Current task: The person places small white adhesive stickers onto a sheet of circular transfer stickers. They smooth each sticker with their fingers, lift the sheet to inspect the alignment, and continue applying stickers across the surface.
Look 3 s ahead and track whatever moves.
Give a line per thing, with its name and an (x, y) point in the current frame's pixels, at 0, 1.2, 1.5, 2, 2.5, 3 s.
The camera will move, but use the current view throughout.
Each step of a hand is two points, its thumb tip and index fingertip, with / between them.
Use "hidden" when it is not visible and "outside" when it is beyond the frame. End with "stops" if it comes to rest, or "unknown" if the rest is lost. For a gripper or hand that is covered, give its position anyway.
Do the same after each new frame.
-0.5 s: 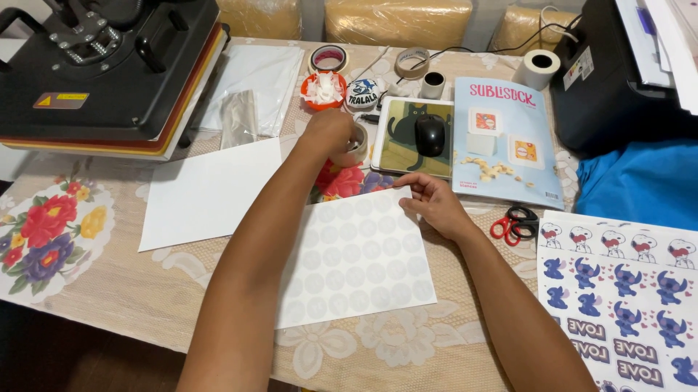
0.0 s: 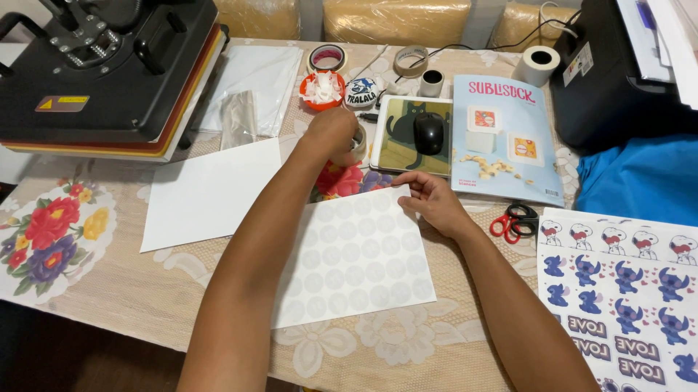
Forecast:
left hand: (347, 157)/(350, 142) (380, 201)/(381, 191) (381, 200)/(384, 191) (382, 201)/(382, 186) (382, 198)/(379, 189) (381, 197)/(376, 192)
right hand: (399, 201)/(394, 177) (387, 202)/(387, 187) (387, 203)/(386, 193) (386, 201)/(387, 195) (382, 210)/(385, 199) (382, 207)/(384, 199)

